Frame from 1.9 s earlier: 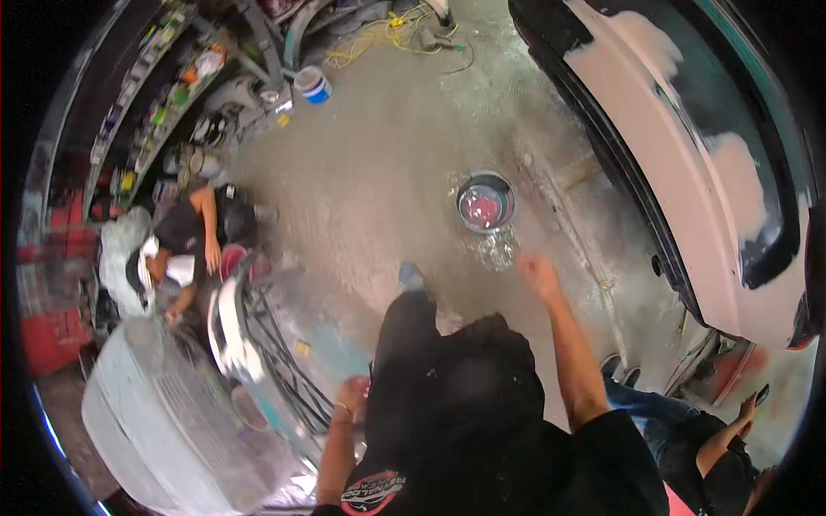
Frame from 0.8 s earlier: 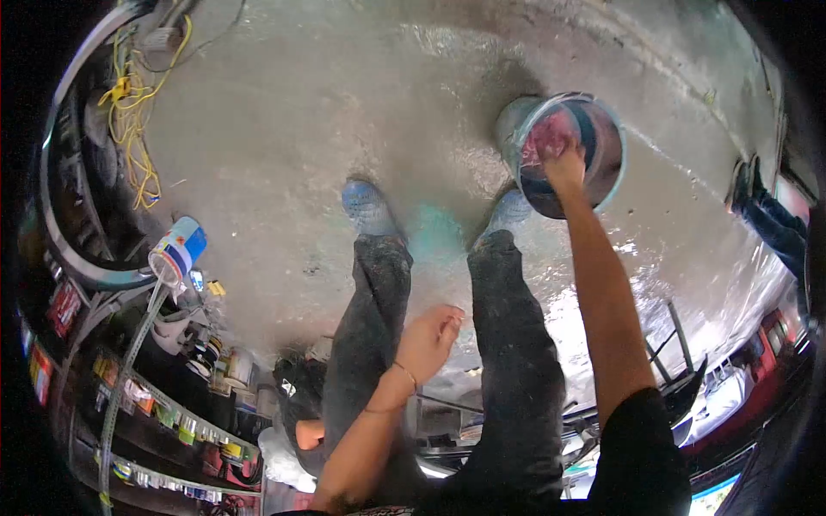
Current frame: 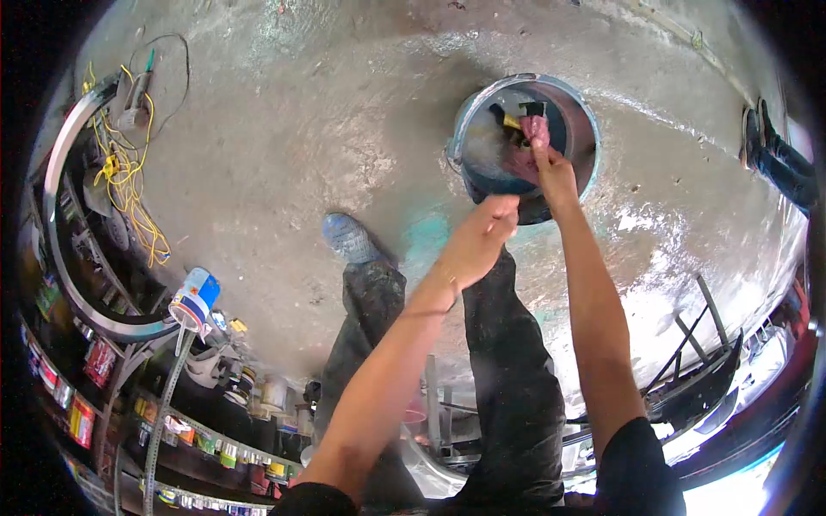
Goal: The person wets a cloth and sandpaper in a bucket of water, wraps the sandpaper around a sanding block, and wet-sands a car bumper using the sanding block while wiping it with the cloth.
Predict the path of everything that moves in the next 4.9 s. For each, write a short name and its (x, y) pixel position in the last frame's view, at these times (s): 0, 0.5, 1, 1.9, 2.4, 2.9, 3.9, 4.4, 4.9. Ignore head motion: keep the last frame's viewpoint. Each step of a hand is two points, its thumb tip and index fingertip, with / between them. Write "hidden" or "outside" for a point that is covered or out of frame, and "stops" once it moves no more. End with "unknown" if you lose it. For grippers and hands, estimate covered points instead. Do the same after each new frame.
pink cloth: (532, 139) (529, 156) (540, 149) (500, 126) (569, 179) (573, 284) hidden hidden hidden
left hand: (514, 218)/(510, 201) (497, 112)/(497, 116) (521, 111)/(526, 124) (511, 129)/(502, 131) (566, 158)/(565, 157) (536, 361)/(527, 285) unknown
right hand: (533, 142)/(528, 153) (541, 149)/(528, 153) (535, 169)/(538, 169) (505, 140)/(507, 136) (584, 173)/(565, 164) (592, 167)/(572, 181) unknown

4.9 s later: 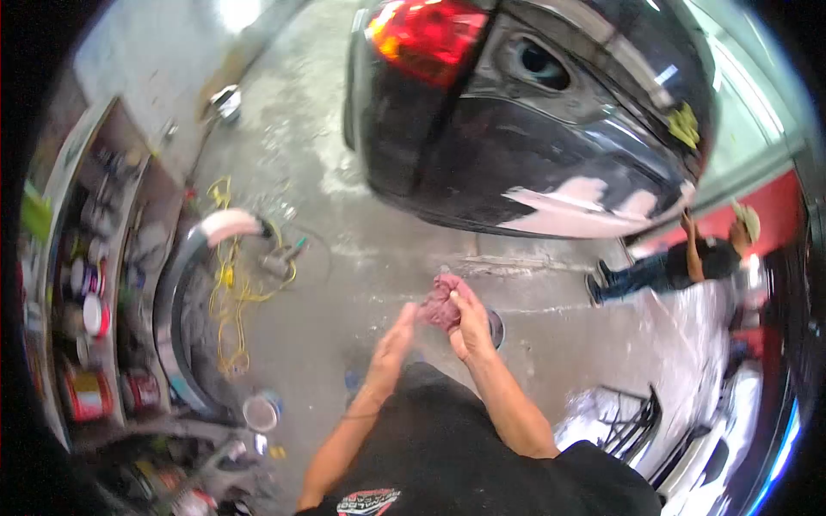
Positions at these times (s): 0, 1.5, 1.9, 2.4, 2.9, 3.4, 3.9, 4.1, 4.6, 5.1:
pink cloth: (443, 302) (478, 233) (468, 294) (552, 370) (602, 415) (597, 465) (602, 472) (594, 458) (514, 438) (506, 327)
sanding block with brown sandpaper: hidden hidden hidden (602, 493) (602, 493) (603, 493) (609, 452) (602, 428) (515, 407) (506, 312)
left hand: (405, 330)/(411, 308) (482, 217)/(490, 234) (477, 294)/(473, 300) (491, 328)/(483, 327) (607, 416)/(603, 415) (601, 463)/(598, 463) (614, 462)/(606, 468) (603, 435)/(603, 444) (525, 412)/(519, 412) (519, 311)/(511, 294)
right hand: (455, 287)/(445, 276) (478, 236)/(494, 229) (513, 359)/(513, 354) (564, 480)/(562, 483) (612, 491)/(612, 495) (610, 493)/(612, 496) (622, 454)/(623, 449) (612, 442)/(625, 429) (542, 445)/(552, 413) (517, 339)/(527, 315)

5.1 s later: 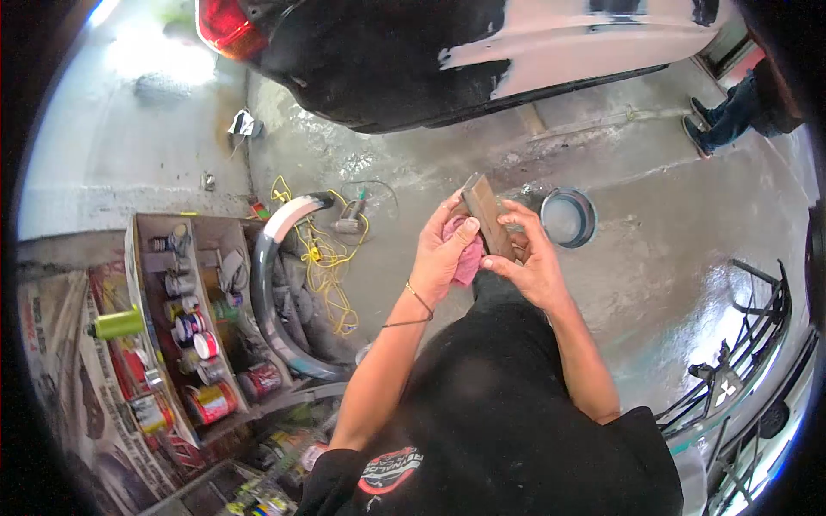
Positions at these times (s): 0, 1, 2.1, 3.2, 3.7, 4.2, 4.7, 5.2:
pink cloth: (463, 250) (381, 127) hidden outside outside outside outside outside
sanding block with brown sandpaper: (488, 219) (457, 134) (566, 33) (439, 67) (445, 79) (496, 65) (549, 52) (610, 42)
left hand: (471, 224)/(468, 198) (399, 91)/(423, 99) unknown
right hand: (487, 263)/(501, 220) (449, 120)/(469, 126) (554, 25)/(558, 36) (439, 56)/(453, 61) (444, 70)/(470, 69) (490, 56)/(513, 58) (545, 45)/(564, 48) (612, 35)/(625, 42)

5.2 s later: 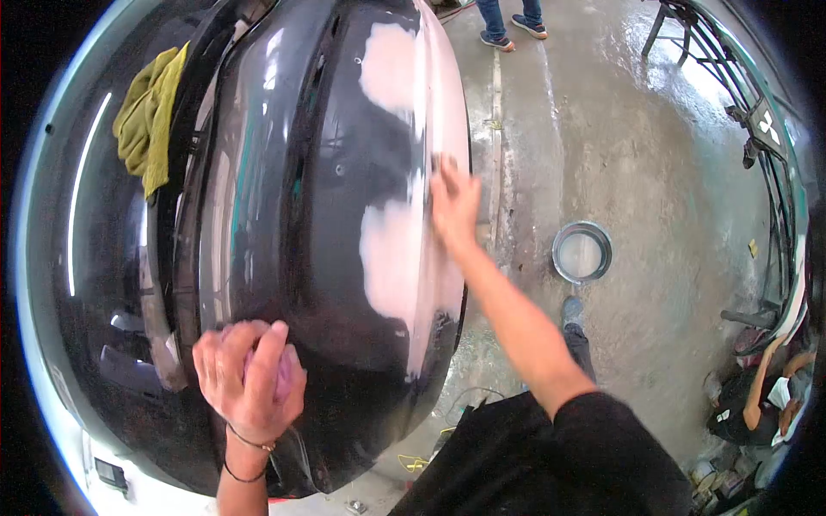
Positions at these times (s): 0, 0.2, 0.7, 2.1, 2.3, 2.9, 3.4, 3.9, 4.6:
pink cloth: (277, 372) (263, 359) (261, 357) (324, 251) (258, 373) (285, 380) (288, 372) (291, 372) (295, 378)
sanding block with brown sandpaper: (439, 178) (441, 176) (440, 149) (442, 121) (442, 260) (433, 340) (430, 369) (433, 371) (461, 263)
left hand: (279, 353)/(278, 326) (278, 353)/(278, 326) (272, 355)/(280, 325) (330, 266)/(356, 204) (276, 355)/(277, 319) (292, 365)/(290, 350) (301, 365)/(294, 351) (304, 365)/(300, 352) (298, 360)/(303, 344)
right hand: (435, 183)/(444, 165) (434, 186)/(443, 168) (433, 153)/(440, 136) (435, 129)/(442, 112) (434, 252)/(439, 226) (428, 340)/(436, 318) (426, 368)/(429, 349) (427, 370)/(433, 353) (455, 277)/(463, 256)

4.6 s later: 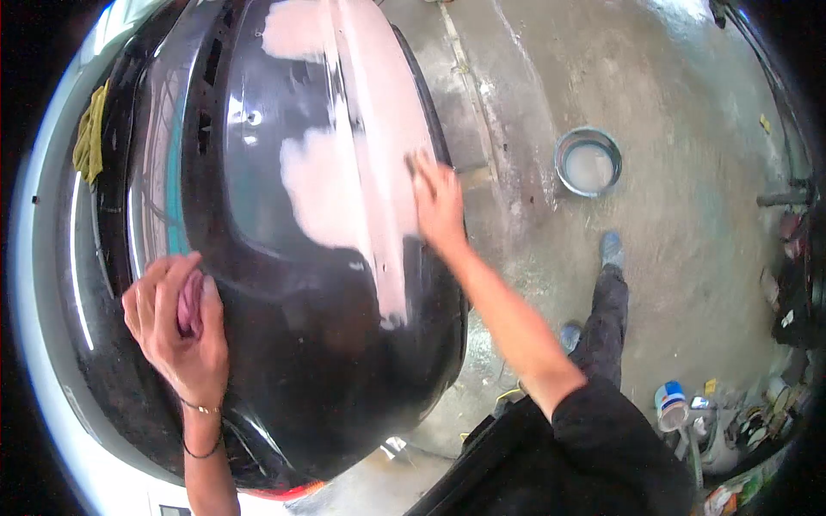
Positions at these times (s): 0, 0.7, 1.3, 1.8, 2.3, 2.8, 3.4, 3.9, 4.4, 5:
pink cloth: (191, 304) (191, 316) (194, 319) (199, 296) (198, 293) (193, 292) (182, 292) (374, 268) (548, 406) (627, 374)
sanding block with brown sandpaper: (418, 174) (436, 176) (418, 111) (427, 167) (390, 123) (374, 64) (441, 70) (442, 130) (549, 370) (672, 352)
left hand: (198, 286)/(189, 259) (201, 309)/(193, 278) (198, 311)/(189, 280) (205, 281)/(199, 251) (205, 281)/(195, 248) (206, 287)/(197, 259) (200, 292)/(192, 265) (379, 250)/(399, 253) (547, 398)/(558, 328) (643, 369)/(633, 301)
right hand: (417, 192)/(418, 166) (433, 172)/(435, 152) (421, 125)/(424, 111) (428, 177)/(431, 160) (391, 147)/(396, 127) (371, 79)/(378, 64) (433, 68)/(443, 58) (449, 165)/(434, 101) (587, 422)/(559, 409) (698, 379)/(694, 320)

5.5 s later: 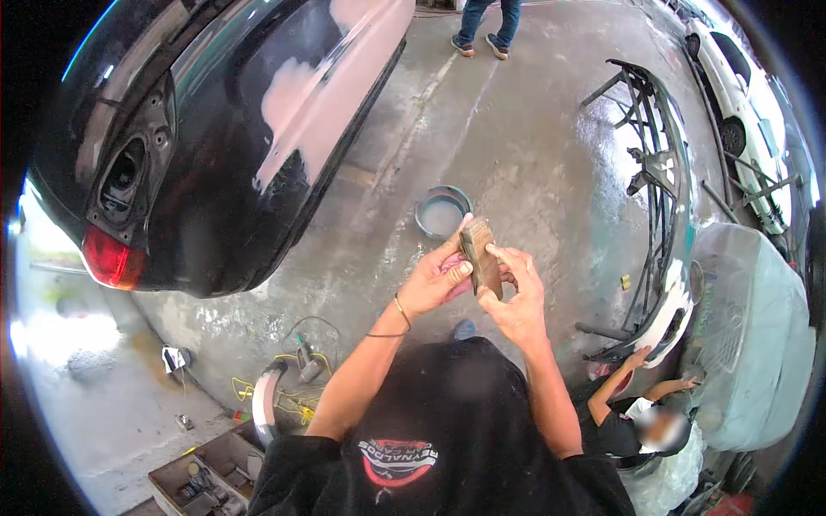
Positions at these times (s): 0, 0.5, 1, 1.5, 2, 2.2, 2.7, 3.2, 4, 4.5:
pink cloth: (456, 268) (445, 279) (340, 262) (282, 170) (311, 35) (316, 5) (250, 28) (235, 39) (235, 39) (243, 31)
sanding block with brown sandpaper: (481, 259) (471, 269) (360, 262) (336, 143) (350, 79) (340, 87) (350, 64) (361, 54) (356, 57) (351, 63)
left hand: (472, 266)/(466, 218) (462, 276)/(447, 232) (360, 267)/(336, 217) (290, 153)/(289, 145) (317, 17)/(314, 28) outside (242, 36)/(265, 8) (224, 51)/(250, 21) (235, 52)/(245, 26) (243, 47)/(254, 19)
right hand: (486, 291)/(492, 248) (475, 300)/(475, 264) (353, 260)/(366, 245) (336, 124)/(346, 126) (348, 74)/(353, 79) (338, 84)/(345, 85) (352, 58)/(361, 56) (360, 51)/(368, 49) (356, 52)/(365, 49) (349, 60)/(359, 54)

